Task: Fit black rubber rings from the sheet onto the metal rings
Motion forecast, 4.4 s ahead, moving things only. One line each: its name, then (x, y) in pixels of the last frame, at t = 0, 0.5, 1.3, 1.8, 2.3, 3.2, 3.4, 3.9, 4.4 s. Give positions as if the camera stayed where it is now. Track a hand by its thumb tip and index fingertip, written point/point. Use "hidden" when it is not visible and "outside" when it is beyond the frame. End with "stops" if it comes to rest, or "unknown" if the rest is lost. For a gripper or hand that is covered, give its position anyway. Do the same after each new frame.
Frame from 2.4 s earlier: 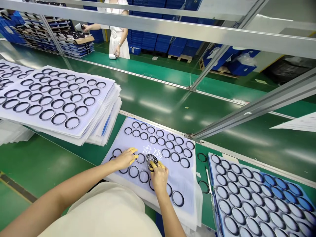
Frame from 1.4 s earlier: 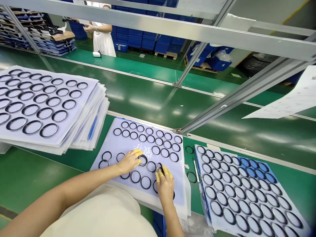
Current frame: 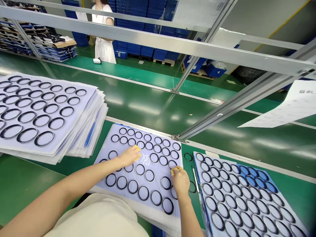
bunch of shiny metal rings: (175, 170) (165, 162) (174, 157) (176, 149) (175, 151) (131, 181) (129, 181) (127, 186) (123, 212)
left hand: (138, 158)/(139, 158) (148, 156)/(149, 156) (116, 141)/(116, 138) (123, 143)/(123, 143) (127, 140)/(127, 137) (133, 170)/(135, 166) (129, 171)/(132, 164) (121, 204)/(125, 166) (111, 236)/(128, 193)
right hand: (173, 170)/(173, 169) (164, 164)/(162, 164) (173, 160)/(174, 159) (171, 154)/(174, 153) (173, 150)/(172, 152) (135, 189)/(132, 182) (129, 182)/(129, 181) (122, 196)/(122, 189) (113, 231)/(104, 222)

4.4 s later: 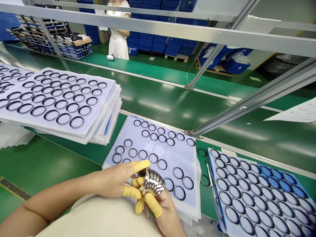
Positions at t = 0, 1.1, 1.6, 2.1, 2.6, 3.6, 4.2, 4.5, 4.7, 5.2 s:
bunch of shiny metal rings: (151, 182) (165, 209) (164, 210) (168, 210) (169, 190) (168, 190) (169, 200) (168, 202) (166, 201) (161, 193)
left hand: (142, 198)/(154, 169) (141, 205)/(152, 176) (145, 210)/(145, 220) (149, 222)/outside (151, 187)/(162, 216) (157, 188)/(162, 210) (161, 181)/(171, 227) (168, 201)/(166, 216) (165, 203)/(160, 207) (152, 186)/(155, 201)
right hand: (145, 193)/(134, 189) (148, 214)/(142, 207) (157, 210)/(149, 218) (164, 207)/(159, 221) (164, 198)/(156, 201) (185, 215)/(153, 187) outside/(158, 175) outside/(164, 175) outside/(166, 176) (159, 227)/(146, 203)

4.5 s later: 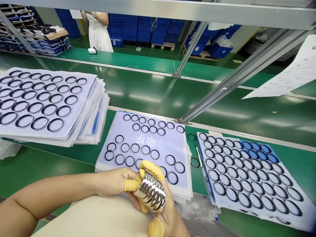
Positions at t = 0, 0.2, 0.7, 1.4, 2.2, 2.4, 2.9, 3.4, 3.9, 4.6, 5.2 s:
bunch of shiny metal rings: (151, 192) (149, 192) (145, 184) (148, 190) (154, 190) (155, 192) (151, 173) (146, 157) (152, 140) (160, 142) (171, 147)
left hand: (150, 191)/(150, 205) (148, 194)/(145, 197) (136, 179)/(140, 193) (136, 182)/(137, 185) (144, 175)/(149, 197) (151, 183)/(146, 180) (143, 166)/(138, 166) (138, 154)/(142, 158) (131, 137)/(134, 133) (139, 142)/(140, 142) (150, 146)/(152, 142)
right hand: outside/(147, 166) outside/(148, 167) (141, 218)/(130, 197) (146, 223)/(127, 204) outside/(142, 166) (144, 230)/(149, 163) (150, 198)/(139, 173) (143, 161)/(141, 153) (147, 141)/(147, 140) (158, 141)/(160, 143) (168, 147)/(168, 150)

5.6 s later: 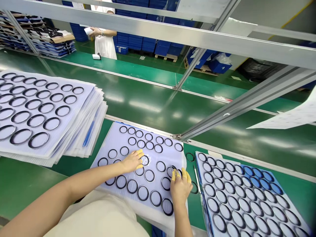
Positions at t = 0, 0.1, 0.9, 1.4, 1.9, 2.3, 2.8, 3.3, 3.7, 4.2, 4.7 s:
bunch of shiny metal rings: (176, 174) (176, 171) (175, 174) (172, 172) (173, 162) hidden hidden hidden hidden hidden hidden
bunch of shiny metal rings: hidden hidden hidden hidden hidden hidden hidden (158, 150) (151, 146) (177, 146) (179, 147)
left hand: (142, 166)/(141, 164) (141, 166)/(141, 164) (156, 170)/(157, 167) (150, 174)/(151, 170) (138, 169)/(142, 168) (120, 156)/(124, 154) (103, 150)/(107, 147) (130, 144)/(129, 141) (138, 148)/(138, 146) (138, 139)/(139, 138) (125, 133)/(124, 129)
right hand: (174, 171)/(174, 171) (174, 166)/(174, 167) (177, 173)/(176, 172) (169, 173)/(168, 173) (174, 163)/(172, 164) (158, 156)/(158, 157) (112, 146)/(111, 145) (157, 152)/(159, 152) (148, 149)/(149, 148) (172, 145)/(173, 145) (178, 149)/(179, 149)

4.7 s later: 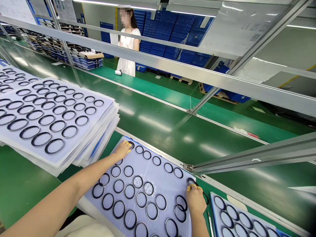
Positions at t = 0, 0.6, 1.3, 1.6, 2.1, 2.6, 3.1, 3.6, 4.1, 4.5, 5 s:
bunch of shiny metal rings: (191, 183) (167, 201) (129, 224) (129, 235) outside outside outside outside outside outside outside
left hand: (132, 151)/(132, 146) (143, 176)/(139, 179) (129, 210)/(134, 197) outside/(132, 206) outside outside outside outside outside outside outside
right hand: (190, 185)/(191, 185) (168, 203)/(166, 200) (128, 232)/(131, 221) outside outside outside outside outside outside outside outside

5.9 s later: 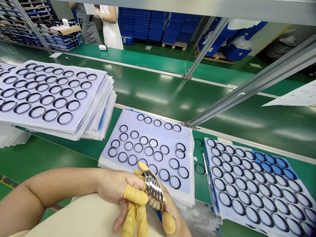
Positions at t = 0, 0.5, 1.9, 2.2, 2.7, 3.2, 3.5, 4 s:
bunch of shiny metal rings: (155, 191) (159, 197) (148, 178) (150, 179) (153, 185) (147, 191) (155, 195) (161, 206)
left hand: (146, 202)/(144, 223) (147, 189)/(162, 225) (143, 173)/(149, 185) (136, 171)/(149, 184) (143, 179)/(151, 187) (125, 206)/(125, 205) (141, 221)/(119, 229) (141, 209)/(150, 232)
right hand: (168, 227)/(136, 185) outside/(147, 177) (147, 204)/(141, 202) (147, 206)/(137, 203) (144, 221)/(134, 188) (138, 218)/(127, 201) outside/(131, 194) outside/(144, 170)

